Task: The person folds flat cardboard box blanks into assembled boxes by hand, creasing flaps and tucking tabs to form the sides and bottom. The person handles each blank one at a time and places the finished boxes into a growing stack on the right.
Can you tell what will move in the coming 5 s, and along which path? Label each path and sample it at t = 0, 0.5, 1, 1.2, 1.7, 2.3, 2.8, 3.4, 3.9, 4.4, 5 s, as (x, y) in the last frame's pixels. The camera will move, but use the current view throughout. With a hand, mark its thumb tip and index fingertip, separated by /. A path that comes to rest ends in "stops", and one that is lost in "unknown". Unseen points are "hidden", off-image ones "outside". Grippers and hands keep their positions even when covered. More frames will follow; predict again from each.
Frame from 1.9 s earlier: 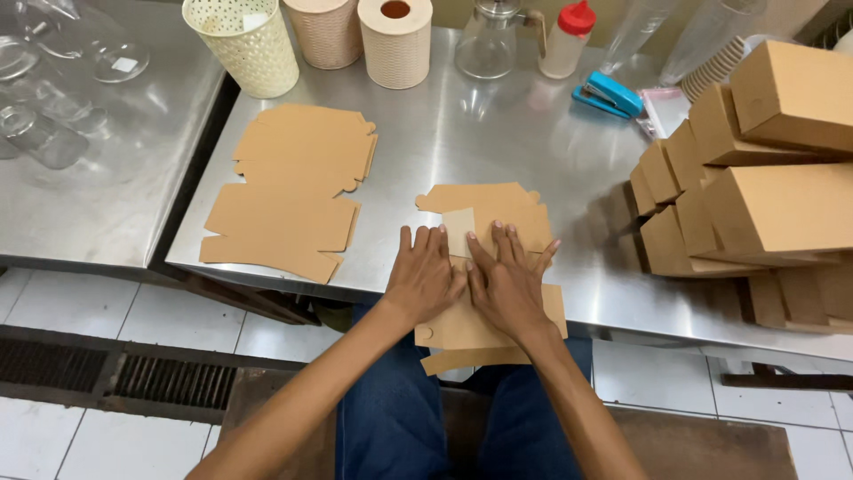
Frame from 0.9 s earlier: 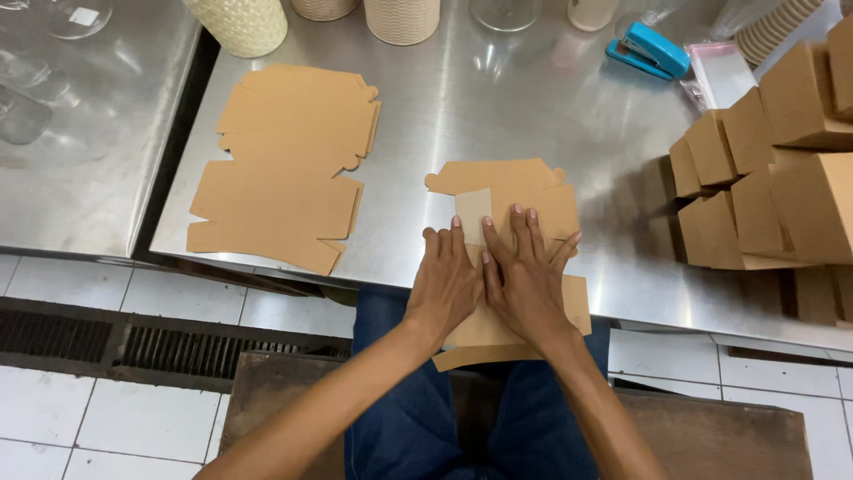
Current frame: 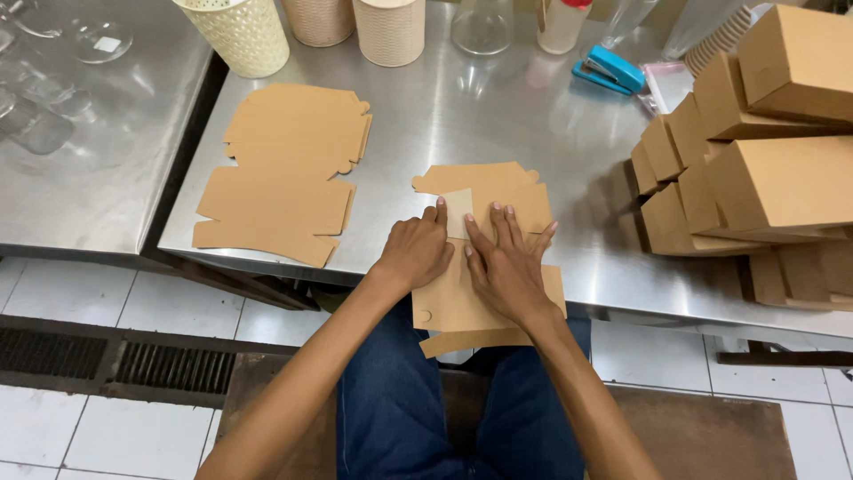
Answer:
brown cardboard box blank: (485, 256) (487, 253) (486, 254) (487, 255) (489, 255) (486, 258) (485, 258) (500, 251) (508, 256) (495, 275) (489, 276)
left hand: (445, 245)/(440, 204) (461, 243)/(443, 199) (458, 238)/(440, 198) (458, 238)/(441, 200) (464, 265)/(444, 232) (440, 233)/(401, 186) (435, 235)/(433, 220) (487, 251)/(449, 226) (483, 242)/(466, 217) (460, 240)/(478, 237) (466, 229)/(466, 235)
right hand: (467, 249)/(465, 221) (470, 251)/(466, 219) (468, 247)/(466, 220) (469, 248)/(467, 221) (469, 251)/(467, 220) (475, 251)/(483, 215) (477, 251)/(485, 216) (551, 231)/(556, 212) (543, 241)/(536, 235) (531, 250)/(519, 252) (530, 255)/(506, 237)

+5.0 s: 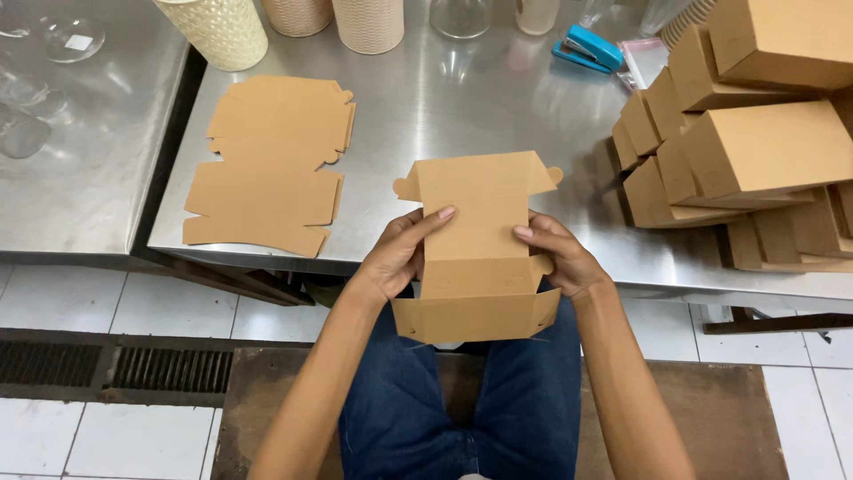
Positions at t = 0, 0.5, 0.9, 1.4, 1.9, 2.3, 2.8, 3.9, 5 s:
brown cardboard box blank: (477, 253) (458, 211) (521, 186) (457, 212) (459, 207) stops
left hand: (452, 208)/(453, 215) (443, 170)/(416, 157) (466, 203)/(435, 195) (413, 257)/(436, 236) (475, 235)/(476, 196) (482, 233)/(488, 201) (486, 233)/(488, 206) (472, 243)/(490, 211) (475, 246)/(487, 207)
right hand: (515, 231)/(491, 216) (534, 190)/(536, 179) (587, 161)/(596, 138) (570, 225)/(537, 222) (528, 214)/(507, 201) (518, 220)/(499, 199) (519, 219)/(500, 192) (498, 229)/(503, 209) (501, 231)/(499, 214)

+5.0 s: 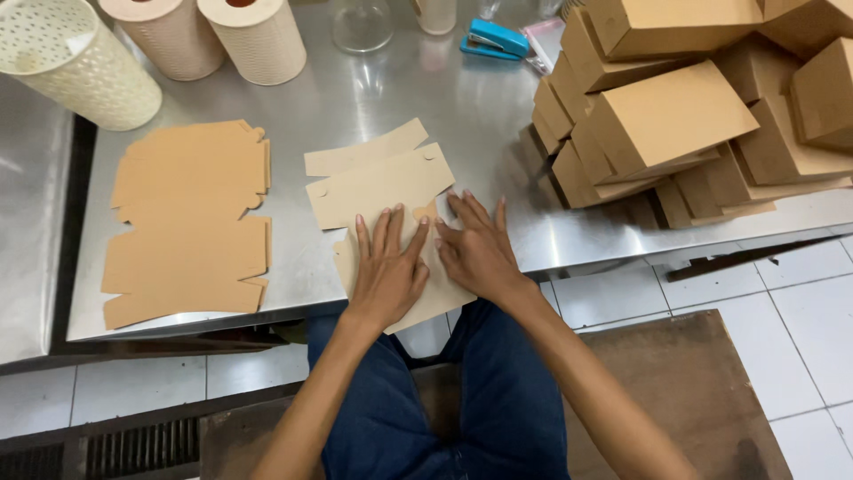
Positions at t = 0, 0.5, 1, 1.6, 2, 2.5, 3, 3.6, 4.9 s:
brown cardboard box blank: (392, 227) (385, 230) (404, 232) (417, 224) stops
left hand: (419, 265)/(424, 222) (421, 267)/(411, 220) (369, 265)/(342, 257) (379, 264)/(369, 231) (424, 268)/(392, 237) (418, 253)/(390, 227) (414, 268)/(388, 239) (387, 270)/(391, 243) (424, 259)/(391, 229)
right hand: (441, 244)/(437, 227) (443, 215)/(439, 212) (463, 219)/(464, 219) (468, 231)/(469, 228) (470, 232)/(470, 232) (472, 230)/(472, 230) (473, 230)/(475, 229) (474, 231)/(475, 231) (481, 223)/(478, 208)

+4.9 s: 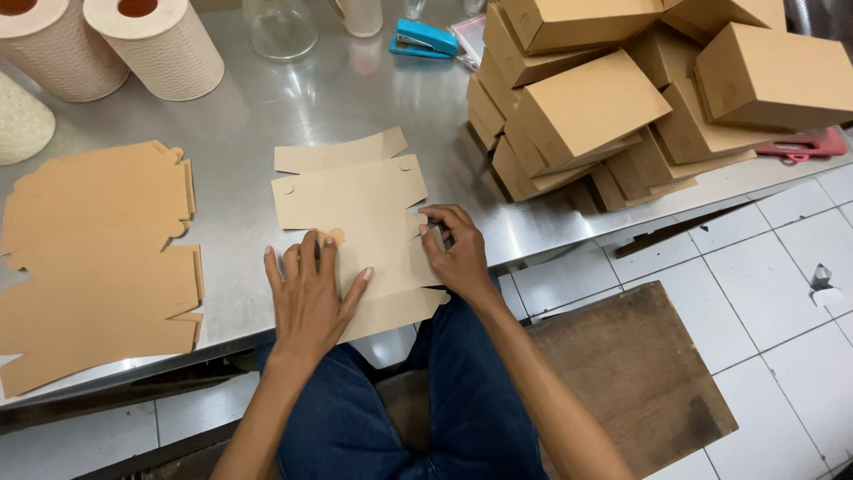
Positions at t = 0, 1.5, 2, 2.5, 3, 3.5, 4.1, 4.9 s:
brown cardboard box blank: (360, 236) (373, 250) (359, 244) (361, 261) (385, 263) (347, 282) (294, 282) (302, 277)
left hand: (369, 271)/(332, 243) (327, 270)/(300, 249) (285, 277)/(279, 272) (316, 290)/(300, 296) (359, 333)/(343, 340) (346, 307)/(344, 296) (295, 318)/(290, 306) (282, 317)/(286, 307)
right hand: (424, 228)/(419, 212) (439, 239)/(436, 219) (440, 243)/(437, 222) (430, 244)/(435, 236) (413, 265)/(412, 239) (386, 283)/(387, 252) (382, 281)/(384, 241) (378, 279)/(381, 252)

